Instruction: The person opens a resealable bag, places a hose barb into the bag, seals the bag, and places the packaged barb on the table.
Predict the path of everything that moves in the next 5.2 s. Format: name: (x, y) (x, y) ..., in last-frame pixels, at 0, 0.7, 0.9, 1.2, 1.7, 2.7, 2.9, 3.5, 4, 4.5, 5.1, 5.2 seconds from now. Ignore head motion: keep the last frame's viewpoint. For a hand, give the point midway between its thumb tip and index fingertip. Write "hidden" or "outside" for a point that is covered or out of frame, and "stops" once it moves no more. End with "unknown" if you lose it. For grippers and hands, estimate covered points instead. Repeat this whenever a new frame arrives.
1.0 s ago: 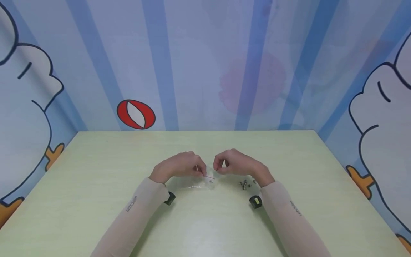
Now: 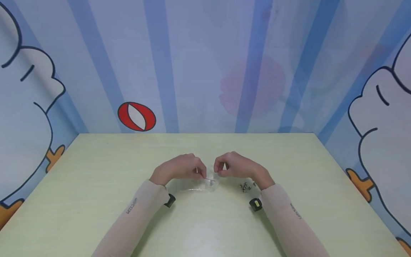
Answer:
small metal hose barb: (241, 186) (241, 186) (241, 186) (241, 186) (241, 186) (234, 181) (232, 179) (224, 170) (216, 170) (213, 174) stops
right hand: (217, 170) (226, 168) (230, 169) (234, 173) (237, 177) (235, 179) (234, 176) (224, 168) (216, 167) (212, 170) stops

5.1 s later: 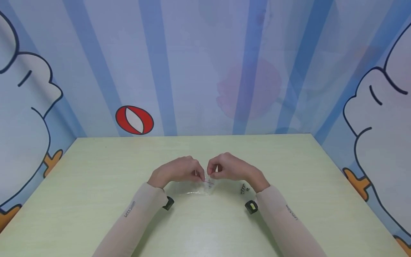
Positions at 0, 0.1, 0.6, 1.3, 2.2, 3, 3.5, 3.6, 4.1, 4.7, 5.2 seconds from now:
small metal hose barb: (252, 185) (252, 185) (252, 185) (252, 185) (252, 185) (252, 185) (252, 185) (252, 185) (248, 181) (241, 181) (232, 178)
right hand: (209, 173) (210, 172) (213, 174) (219, 175) (235, 170) (243, 172) (245, 176) (246, 177) (246, 178) (241, 178) (233, 174)

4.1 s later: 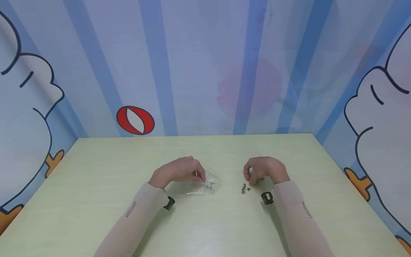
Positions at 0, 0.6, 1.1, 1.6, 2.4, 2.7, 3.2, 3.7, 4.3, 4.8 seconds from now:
small metal hose barb: (249, 181) (242, 181) (233, 178) (227, 175) (211, 176) (208, 177) hidden hidden hidden hidden
right hand: (247, 178) (241, 178) (234, 174) (227, 171) (212, 173) (208, 175) (211, 177) (211, 176) (215, 174) (224, 175)

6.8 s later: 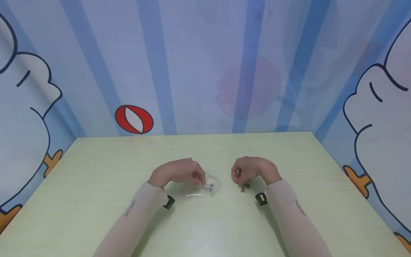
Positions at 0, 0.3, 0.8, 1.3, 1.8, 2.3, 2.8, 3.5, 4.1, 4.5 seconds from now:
small metal hose barb: (236, 182) (233, 181) (226, 180) (223, 178) (221, 177) (217, 177) (216, 176) hidden hidden hidden
right hand: (237, 179) (235, 178) (228, 176) (226, 174) (223, 174) (219, 174) (217, 173) (217, 173) (222, 171) (227, 170)

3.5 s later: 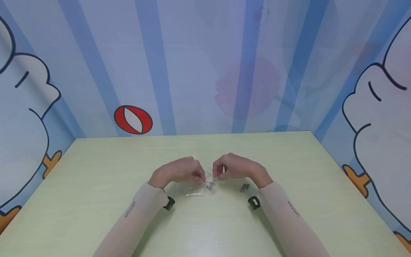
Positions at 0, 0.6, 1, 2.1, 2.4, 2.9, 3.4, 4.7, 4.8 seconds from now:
small metal hose barb: (245, 186) (245, 186) (245, 186) (245, 186) (243, 184) (239, 181) (240, 181) (229, 178) (227, 177)
right hand: (216, 174) (221, 171) (227, 170) (240, 177) (240, 180) (240, 180) (240, 181) (231, 174) (230, 173)

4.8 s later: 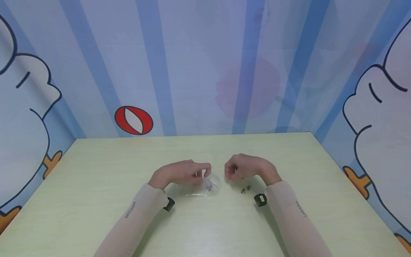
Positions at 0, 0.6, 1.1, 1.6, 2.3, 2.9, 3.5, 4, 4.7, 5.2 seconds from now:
small metal hose barb: (227, 178) (220, 176) (218, 177) (216, 176) hidden hidden hidden hidden hidden hidden
small metal hose barb: (249, 186) (249, 186) (249, 186) (249, 186) (249, 186) (249, 186) (249, 186) (238, 184) (231, 182) (226, 182)
right hand: (230, 174) (221, 173) (218, 174) (217, 174) (227, 173) (241, 176) (245, 180) (240, 182) (233, 179) (227, 179)

